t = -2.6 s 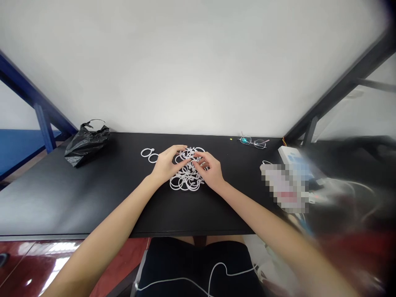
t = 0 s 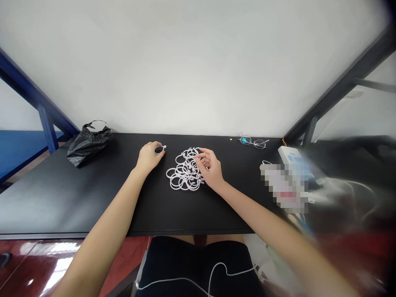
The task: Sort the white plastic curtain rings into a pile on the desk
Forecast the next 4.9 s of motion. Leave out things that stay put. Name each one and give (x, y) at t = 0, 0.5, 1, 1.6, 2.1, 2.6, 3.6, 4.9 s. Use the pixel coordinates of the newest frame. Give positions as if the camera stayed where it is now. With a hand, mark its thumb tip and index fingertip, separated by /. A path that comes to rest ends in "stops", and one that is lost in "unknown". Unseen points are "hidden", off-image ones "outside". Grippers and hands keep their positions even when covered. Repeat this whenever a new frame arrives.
white plastic curtain ring: (179, 159) (179, 159) (179, 159) (175, 155) (182, 156) (187, 163) stops
left hand: (164, 151)/(163, 147) (165, 151)/(166, 147) (182, 159)/(184, 159) (180, 157)/(183, 156) (191, 162)/(189, 154) (191, 166)/(194, 164) (192, 160)/(192, 159) (192, 156)/(193, 158)
right hand: (197, 159)/(199, 150) (196, 160)/(198, 151) (196, 160)/(198, 151) (196, 160)/(196, 154) (196, 160)/(195, 155) (196, 163)/(192, 162) (195, 162)/(190, 161) (189, 170)/(185, 166)

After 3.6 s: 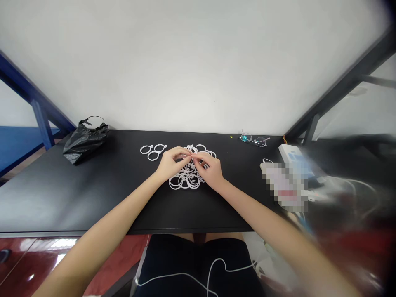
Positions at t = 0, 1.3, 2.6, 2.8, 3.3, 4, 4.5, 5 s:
white plastic curtain ring: (187, 158) (186, 159) (187, 157) (178, 151) (152, 144) (159, 146) stops
left hand: (192, 157)/(192, 157) (193, 153)/(193, 155) (189, 151)/(189, 151) (178, 144)/(177, 145) (157, 141)/(157, 141) (156, 149)/(154, 149) (167, 151)/(166, 148) (179, 163)/(181, 161)
right hand: (196, 160)/(190, 159) (189, 168)/(185, 163) (191, 165)/(190, 163) stops

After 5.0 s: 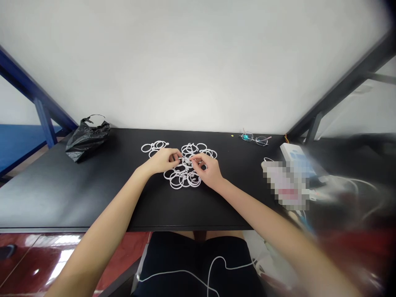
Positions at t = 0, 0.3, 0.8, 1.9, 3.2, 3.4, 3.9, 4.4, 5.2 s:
white plastic curtain ring: (181, 160) (184, 161) (186, 154) (186, 159) (189, 154) (188, 154) (180, 147) (176, 144) (186, 156)
left hand: (180, 161)/(182, 160) (185, 166)/(182, 164) (187, 155)/(185, 158) (191, 163)/(186, 161) (189, 153)/(182, 160) (189, 152)/(184, 157) (187, 154)/(184, 152) (184, 151)/(182, 151) (193, 158)/(193, 157)

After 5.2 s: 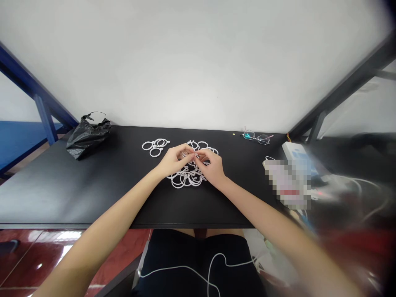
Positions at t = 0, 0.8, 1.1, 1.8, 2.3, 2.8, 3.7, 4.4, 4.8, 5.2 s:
white plastic curtain ring: (187, 154) (184, 159) (184, 159) (159, 155) (144, 153) stops
white plastic curtain ring: hidden hidden hidden (179, 167) (179, 167) (177, 162) (188, 155) (184, 159) (186, 155) (160, 140)
left hand: (194, 156)/(194, 155) (188, 155)/(182, 164) (186, 151)/(181, 164) (157, 140)/(153, 146) (178, 166)/(181, 160) (177, 161)/(179, 157) unknown
right hand: (195, 156)/(194, 156) (187, 167)/(184, 166) (188, 166)/(183, 166) (192, 162)/(189, 164) (185, 170)/(186, 168) (187, 167)/(186, 163) (193, 160)/(190, 159) (185, 168)/(187, 166) (189, 162)/(188, 161) (196, 155)/(195, 155)

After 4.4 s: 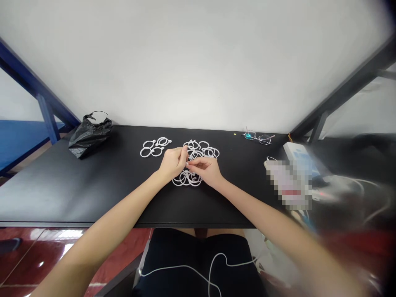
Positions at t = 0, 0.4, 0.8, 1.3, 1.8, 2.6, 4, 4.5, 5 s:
white plastic curtain ring: (185, 158) (188, 155) (161, 140) (158, 144) (158, 145) (154, 150) stops
white plastic curtain ring: hidden hidden hidden hidden hidden (181, 158) (189, 156) (186, 159) (191, 158)
left hand: (187, 147)/(186, 162) (191, 151)/(189, 160) (169, 135)/(169, 140) (162, 142)/(160, 141) (164, 142)/(161, 141) (183, 156)/(183, 154) (195, 153)/(193, 156) (190, 147)/(189, 161) (197, 156)/(191, 161)
right hand: (187, 168)/(188, 166) (190, 162)/(189, 161) (197, 154)/(196, 155) (198, 154)/(196, 154) (186, 172)/(182, 163) (184, 174)/(182, 173) (193, 160)/(192, 160) (190, 165)/(188, 163) (195, 156)/(194, 155)

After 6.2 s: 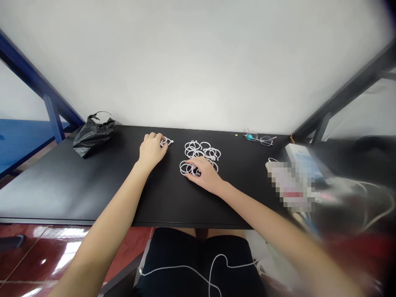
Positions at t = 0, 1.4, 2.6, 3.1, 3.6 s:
white plastic curtain ring: hidden (182, 152) (173, 147) (184, 160) (189, 160)
left hand: (166, 143)/(165, 141) (188, 145)/(185, 145) (179, 143)/(180, 143) (185, 147)/(187, 149) (191, 153)/(188, 165)
right hand: (186, 174)/(184, 164) (188, 168)/(190, 154) (196, 159)/(193, 158) (195, 160)/(193, 158) (190, 165)/(189, 163)

